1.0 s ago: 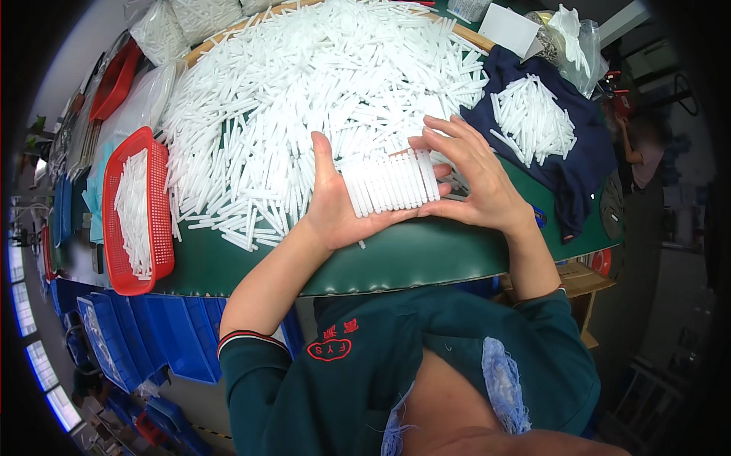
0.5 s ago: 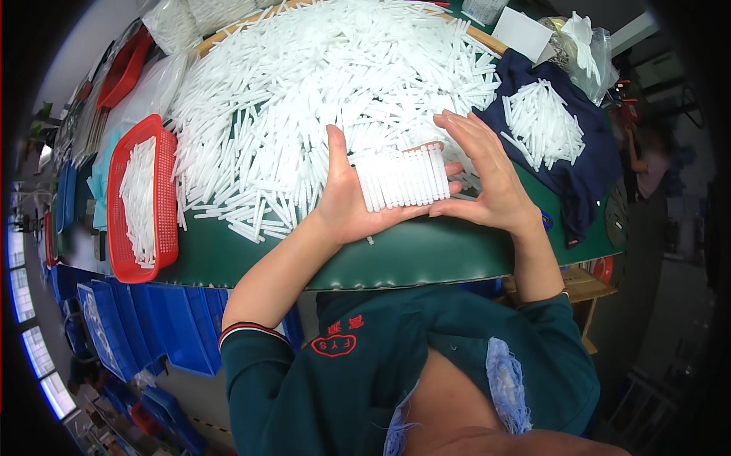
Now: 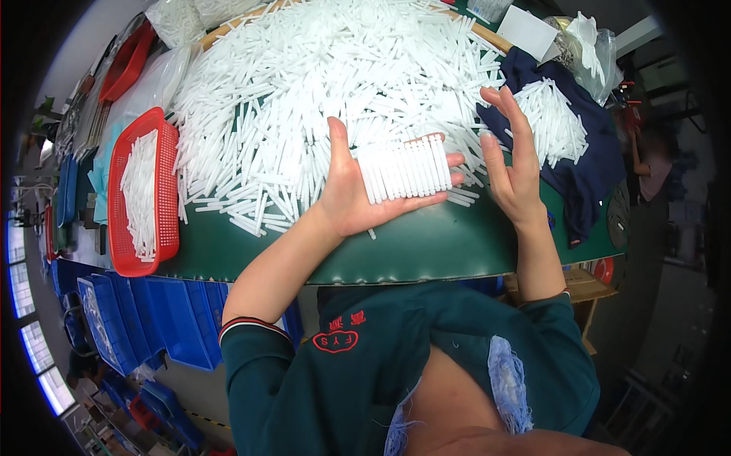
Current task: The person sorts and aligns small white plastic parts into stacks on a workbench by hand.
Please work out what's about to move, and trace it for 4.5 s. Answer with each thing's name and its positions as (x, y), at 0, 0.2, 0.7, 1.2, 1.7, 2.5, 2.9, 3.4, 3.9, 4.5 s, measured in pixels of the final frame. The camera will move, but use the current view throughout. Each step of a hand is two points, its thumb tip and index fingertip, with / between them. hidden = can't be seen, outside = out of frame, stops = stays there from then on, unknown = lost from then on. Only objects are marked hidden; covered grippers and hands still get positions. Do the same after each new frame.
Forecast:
right hand: (483, 137)/(497, 91) (483, 136)/(493, 91) (481, 136)/(489, 91) (481, 136)/(486, 91) (443, 197)/(443, 118) (439, 210)/(424, 153) unknown

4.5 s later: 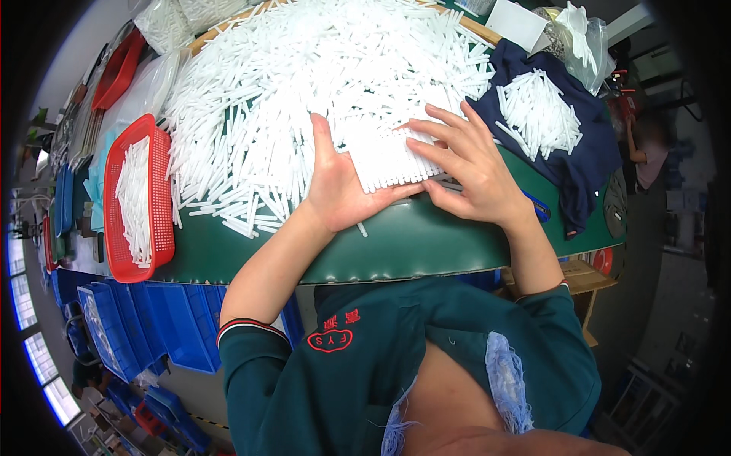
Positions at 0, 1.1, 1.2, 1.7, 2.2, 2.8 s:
row of white plastic tubes: (396, 157) (106, 179) (127, 173) hidden hidden hidden
handful of white plastic tubes: hidden hidden hidden hidden (296, 61) (312, 50)
right hand: (433, 181)/(412, 143) (438, 151)/(431, 105) (439, 151)/(432, 104) unknown

